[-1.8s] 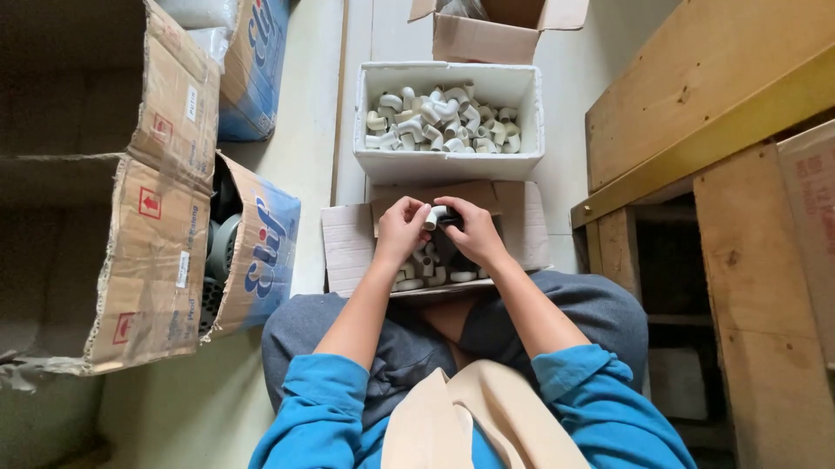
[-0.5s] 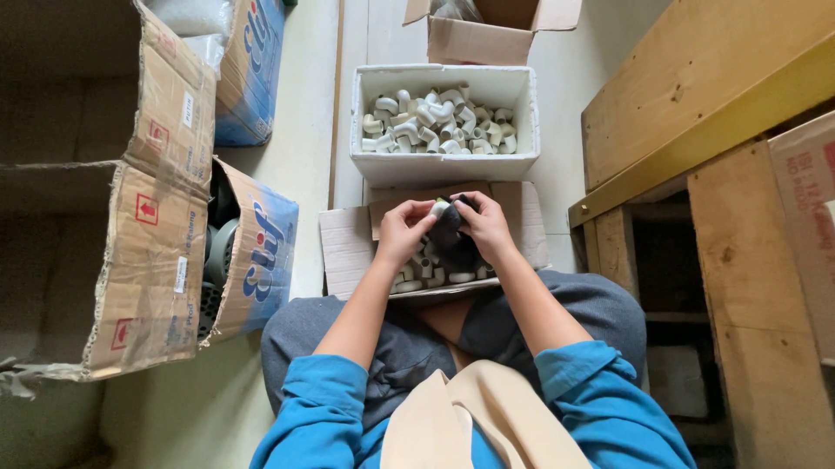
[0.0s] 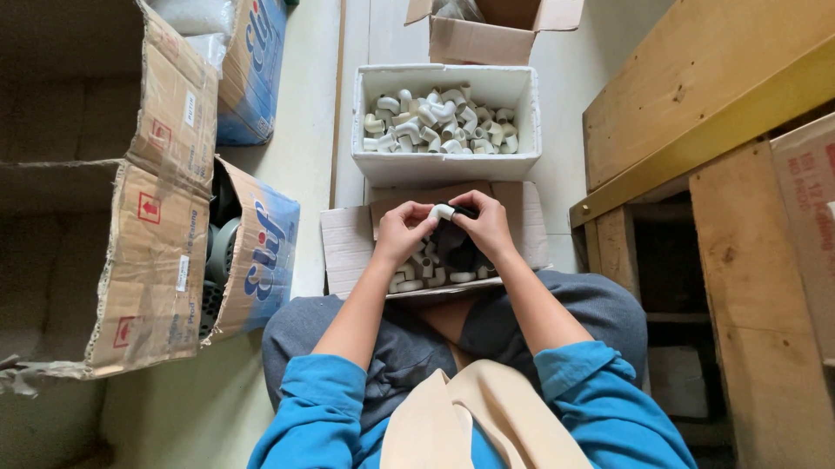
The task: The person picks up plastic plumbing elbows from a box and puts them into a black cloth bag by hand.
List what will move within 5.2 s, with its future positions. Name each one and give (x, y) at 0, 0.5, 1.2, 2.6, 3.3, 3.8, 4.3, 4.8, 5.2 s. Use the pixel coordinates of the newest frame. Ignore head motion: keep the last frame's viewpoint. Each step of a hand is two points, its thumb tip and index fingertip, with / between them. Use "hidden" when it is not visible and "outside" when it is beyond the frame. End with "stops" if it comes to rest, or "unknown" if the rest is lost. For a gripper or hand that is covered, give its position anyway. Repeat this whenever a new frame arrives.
white plastic elbow: (441, 212) (430, 216) (433, 210) (429, 220) (431, 220) (422, 216) (432, 218) (442, 216) (440, 212)
left hand: (438, 220)/(434, 207) (423, 216)/(420, 215) (433, 218)/(431, 212) (429, 201)/(421, 198) (444, 220)/(440, 193) (427, 220)/(425, 200) (438, 216)/(441, 212) (446, 219)/(449, 204) (449, 221)/(443, 199)
right hand: (452, 217)/(450, 201) (447, 211)/(449, 199) (446, 217)/(450, 202) (461, 195)/(469, 192) (441, 212)/(438, 193) (433, 215)/(427, 195) (447, 209)/(438, 193) (453, 206)/(448, 196) (454, 207)/(452, 201)

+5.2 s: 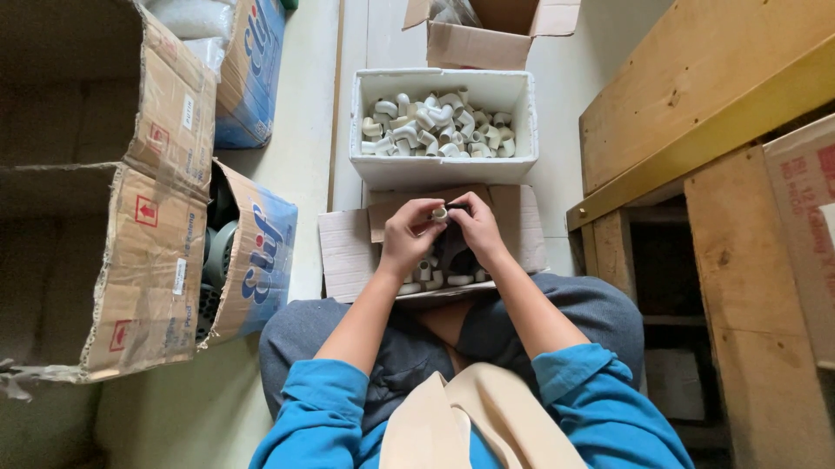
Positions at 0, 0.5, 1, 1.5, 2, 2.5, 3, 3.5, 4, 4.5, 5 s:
black cloth with green patch: (453, 238) (451, 237) (463, 233) (456, 234) (456, 229) (463, 224) (450, 233) (460, 227) (444, 243) (450, 245) (443, 241)
white plastic elbow: (438, 215) (436, 214) (425, 182) hidden hidden hidden hidden hidden hidden hidden hidden
left hand: (447, 224)/(442, 202) (428, 214)/(431, 193) (421, 180)/(410, 170) (407, 157)/(388, 119) (426, 276)/(423, 269) (432, 258)/(426, 255) (429, 226)/(420, 227) (440, 227)/(438, 212) (427, 225)/(430, 215) (439, 232)/(436, 222) (433, 223)/(426, 218)
right hand: (452, 210)/(450, 204) (448, 221)/(448, 204) (463, 212)/(477, 193) (448, 239)/(465, 211) (472, 204)/(463, 194) (472, 220)/(488, 192) (455, 218)/(447, 203) (476, 200)/(464, 186) (444, 222)/(436, 208) (444, 220)/(442, 203) (438, 226)/(432, 209)

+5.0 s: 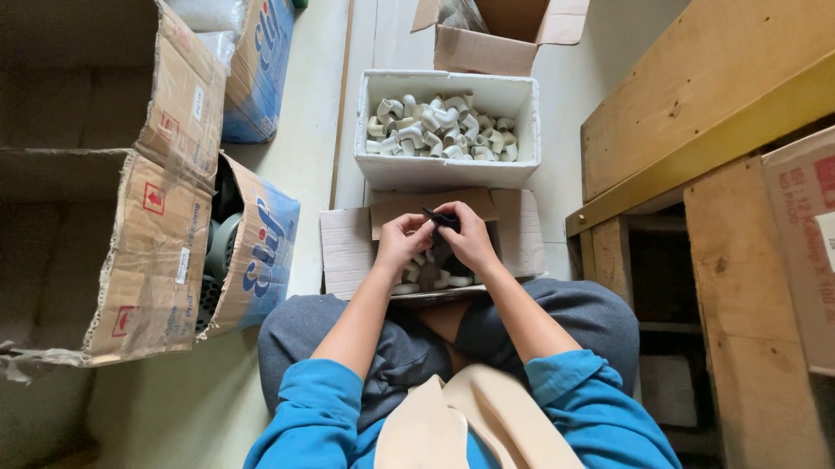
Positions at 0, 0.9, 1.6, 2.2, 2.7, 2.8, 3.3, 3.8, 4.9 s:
left hand: (435, 224)/(428, 219) (453, 238)/(448, 224) (432, 224)/(426, 218) (429, 216)/(427, 225) (430, 227)/(423, 215) (423, 220)/(422, 217) (446, 248)/(440, 227) (444, 241)/(439, 225) (424, 235)/(425, 231)
right hand: (440, 227)/(435, 209) (461, 212)/(459, 203) (446, 234)/(441, 217) (438, 215)/(437, 197) (433, 226)/(430, 208) (432, 225)/(430, 209) (448, 212)/(448, 212) (447, 211)/(448, 204) (440, 220)/(443, 200)

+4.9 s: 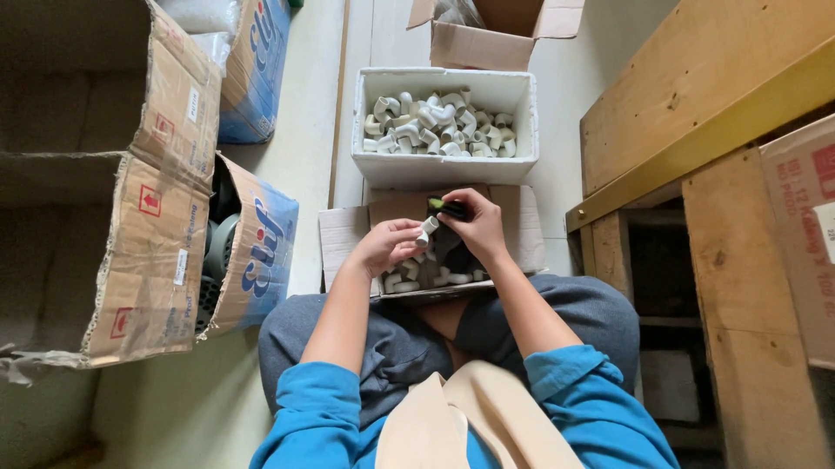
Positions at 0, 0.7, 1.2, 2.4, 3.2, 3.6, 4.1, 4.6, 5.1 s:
black cloth with green patch: (451, 232) (449, 227) (437, 245) (449, 238) (452, 248) (461, 230) (468, 231) (452, 243) (445, 244)
white plastic elbow: (427, 229) (410, 203) (406, 169) hidden hidden hidden hidden hidden hidden
left hand: (424, 232)/(424, 228) (419, 209)/(406, 195) (412, 170)/(396, 164) (498, 158)/(476, 136) (435, 196)/(436, 175) (428, 284)/(427, 263) (415, 263)/(413, 264) (440, 242)/(433, 219) (429, 228)/(430, 209)
right hand: (439, 216)/(442, 196) (458, 197)/(459, 185) (439, 229)/(443, 211) (423, 256)/(435, 218) (459, 240)/(457, 216) (482, 205)/(481, 191) (478, 227)/(473, 207) (447, 216)/(439, 204) (438, 225)/(435, 205)

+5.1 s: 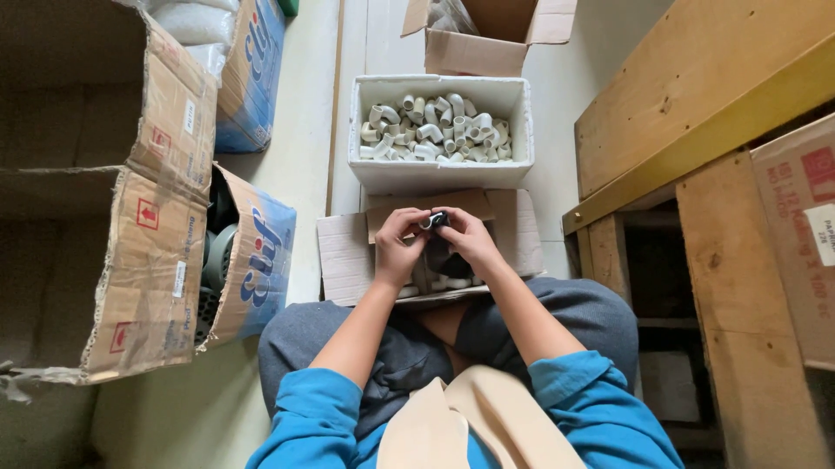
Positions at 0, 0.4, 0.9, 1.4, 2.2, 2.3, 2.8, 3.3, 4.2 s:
white plastic elbow: (428, 223) (439, 230) (421, 219) (428, 223) (428, 219) (431, 222) (425, 218) (429, 240) (438, 241)
left hand: (427, 232)/(427, 213) (439, 239)/(446, 228) (415, 211)/(417, 211) (431, 220)/(419, 204) (432, 222)/(428, 201) (436, 226)/(428, 205) (432, 222)/(423, 204) (426, 222)/(429, 224) (441, 238)/(440, 225)
right hand: (436, 229)/(433, 208) (449, 218)/(443, 210) (429, 237)/(426, 211) (428, 243)/(440, 223) (441, 234)/(442, 216) (445, 233)/(444, 217) (447, 225)/(448, 211) (429, 229)/(429, 207) (443, 219)/(443, 212)

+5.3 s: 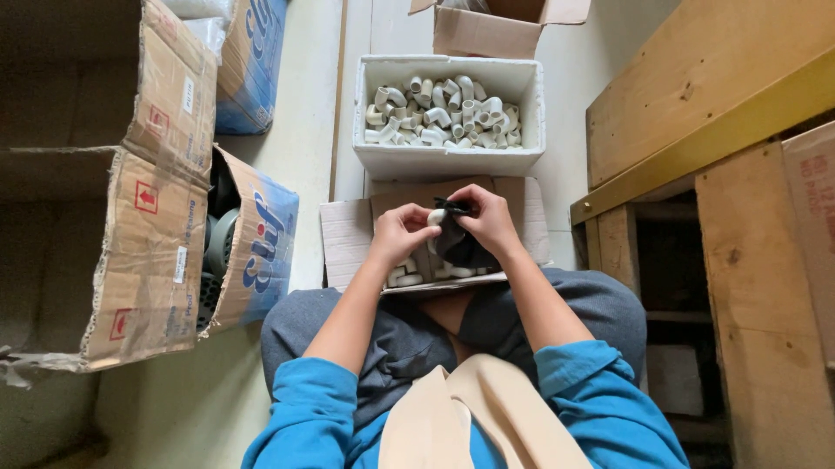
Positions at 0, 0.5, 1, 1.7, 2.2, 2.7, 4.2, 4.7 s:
black cloth with green patch: (455, 234) (444, 231) (468, 224) (482, 214) (457, 224) (443, 219) (447, 233) (454, 237)
white plastic elbow: (436, 219) (432, 202) (435, 110) hidden hidden hidden hidden hidden
white plastic elbow: hidden hidden hidden hidden (438, 219) (421, 199) (427, 210) (440, 202)
left hand: (438, 232)/(434, 216) (438, 209)/(426, 195) (440, 120)/(413, 101) (438, 270)/(437, 263) (443, 219)/(439, 206) (423, 197)/(416, 192) (424, 202)/(422, 209) (438, 206)/(435, 190)
right hand: (456, 217)/(450, 198) (449, 204)/(444, 198) (474, 181)/(472, 185) (494, 214)/(490, 177) (453, 204)/(445, 192) (466, 205)/(436, 176) (446, 207)/(430, 189) (456, 215)/(448, 209)

